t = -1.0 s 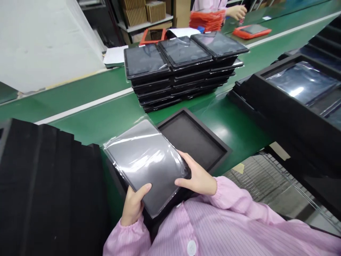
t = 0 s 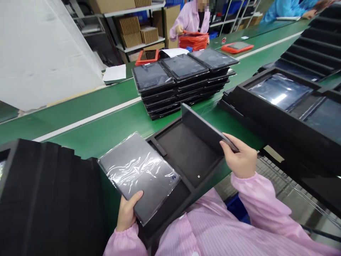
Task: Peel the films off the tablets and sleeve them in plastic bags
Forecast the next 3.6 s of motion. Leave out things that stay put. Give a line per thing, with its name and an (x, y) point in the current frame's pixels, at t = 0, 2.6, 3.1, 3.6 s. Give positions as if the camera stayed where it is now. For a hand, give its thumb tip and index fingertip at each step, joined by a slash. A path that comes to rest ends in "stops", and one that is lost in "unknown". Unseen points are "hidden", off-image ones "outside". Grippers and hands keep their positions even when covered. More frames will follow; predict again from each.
grey tablet: (205, 129) (180, 142) stops
grey tablet: (139, 175) hidden (142, 169) (168, 160)
clear plastic film: (139, 175) (107, 202) (142, 169) (168, 160)
right hand: (221, 142)/(221, 135) (133, 226)/(138, 228) (160, 158)/(158, 150) (169, 160)/(164, 159)

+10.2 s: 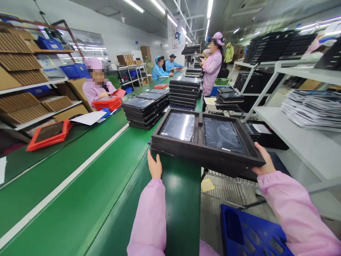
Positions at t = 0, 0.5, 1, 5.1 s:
grey tablet: (223, 135) (222, 134) (218, 132) (215, 130)
black foam tray: (199, 135) (199, 134) (195, 133) (194, 129)
stack of black foam trays: (199, 158) (199, 158) (192, 157) (193, 155)
left hand: (157, 155)/(149, 150) (159, 146)/(153, 141) (158, 147)/(150, 141) (191, 212)/(183, 191)
right hand: (253, 145)/(245, 147) (255, 142)/(254, 145) unknown

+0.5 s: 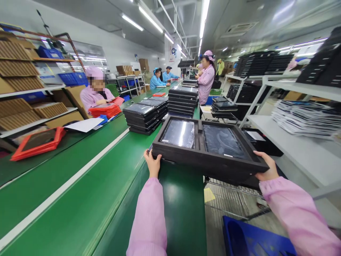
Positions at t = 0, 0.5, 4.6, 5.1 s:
grey tablet: (223, 141) (218, 139) (216, 137) (211, 144)
black foam tray: (200, 141) (196, 141) (195, 136) (191, 142)
stack of black foam trays: (201, 166) (193, 166) (194, 163) (188, 169)
left hand: (159, 154)/(153, 149) (158, 155)/(150, 149) (199, 227)/(188, 203) (169, 162)/(161, 164)

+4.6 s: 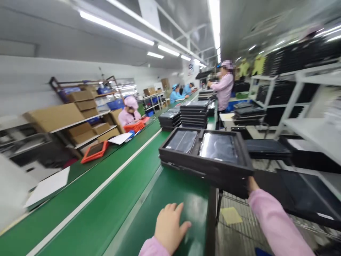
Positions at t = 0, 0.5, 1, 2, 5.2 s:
grey tablet: (220, 148) (216, 155) (213, 149) (210, 147) hidden
grey tablet: (182, 141) (183, 143) (181, 141) (171, 144) (161, 154)
black foam tray: (199, 147) (198, 151) (196, 148) (188, 149) (162, 156)
stack of black foam trays: (199, 173) (186, 184) (187, 180) (206, 163) (190, 149)
left hand: (189, 225)/(185, 206) (175, 170)/(170, 172) (177, 166)/(173, 168) (141, 238)/(145, 228) unknown
right hand: (237, 169)/(235, 168) (244, 170)/(236, 170) (237, 165)/(232, 165) (209, 166)/(212, 159) (176, 227)/(171, 219)

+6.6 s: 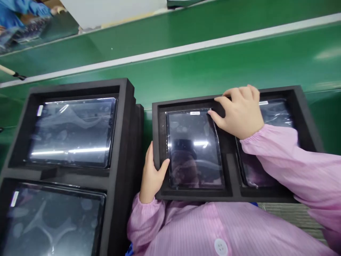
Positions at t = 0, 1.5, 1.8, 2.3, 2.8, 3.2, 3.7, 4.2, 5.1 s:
black foam tray: (230, 148) (225, 143) stops
clear film with white label: (194, 149) (190, 144) (184, 142) (189, 141) (174, 141) (184, 140) (195, 146) (216, 142) (226, 151)
left hand: (166, 157)/(152, 140) (175, 179)/(177, 181) (165, 176)/(165, 179) (169, 185)/(170, 191) (168, 185)/(169, 194) (173, 188)/(176, 187) (172, 182)/(155, 160) (172, 183)/(153, 159) (178, 189)/(153, 159)
right hand: (206, 112)/(210, 104) (213, 116)/(208, 107) (227, 109)/(221, 99) (219, 116)/(218, 115) (227, 104)/(223, 103) (209, 109)/(204, 104) (202, 123)/(198, 117) (211, 119)/(219, 121) (219, 120)/(231, 125)

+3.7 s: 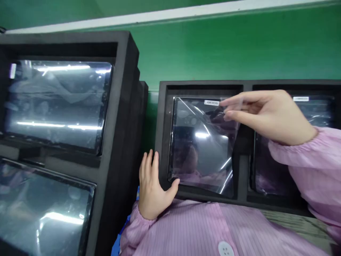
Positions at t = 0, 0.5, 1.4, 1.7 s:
clear film with white label: (208, 142) (236, 143) (246, 154) (246, 153)
left hand: (173, 176)/(157, 152) (173, 177)/(155, 150) (178, 184)/(154, 150) (177, 184)/(154, 149)
right hand: (223, 116)/(219, 106) (240, 112)/(247, 116) (249, 115)/(260, 122) (247, 116)/(259, 125)

